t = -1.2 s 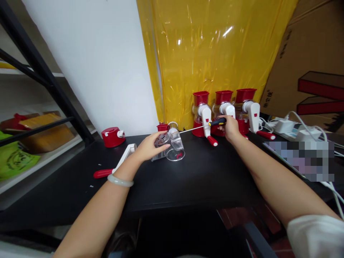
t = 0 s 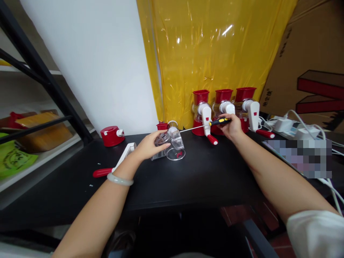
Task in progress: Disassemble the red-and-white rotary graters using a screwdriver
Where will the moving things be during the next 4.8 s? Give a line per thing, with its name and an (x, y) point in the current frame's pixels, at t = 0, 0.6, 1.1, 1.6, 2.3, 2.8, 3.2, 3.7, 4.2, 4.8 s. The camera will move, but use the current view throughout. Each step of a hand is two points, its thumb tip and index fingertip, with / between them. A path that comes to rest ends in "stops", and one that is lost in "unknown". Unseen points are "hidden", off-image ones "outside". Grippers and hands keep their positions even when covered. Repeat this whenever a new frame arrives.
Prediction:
left hand: (169, 146)/(167, 132) (169, 145)/(167, 132) (169, 145)/(167, 132) (169, 145)/(167, 132) (168, 145)/(167, 132) (169, 145)/(167, 132) (169, 145)/(167, 133) (168, 145)/(164, 132) (168, 144)/(160, 136) (170, 144)/(168, 142)
right hand: (227, 115)/(223, 117) (225, 114)/(223, 116) (223, 113)/(223, 117) (225, 110)/(224, 117) (223, 111)/(224, 116) (224, 111)/(225, 116) (223, 110)/(224, 116) (227, 107)/(226, 116) (223, 111)/(225, 116) (224, 108)/(226, 115)

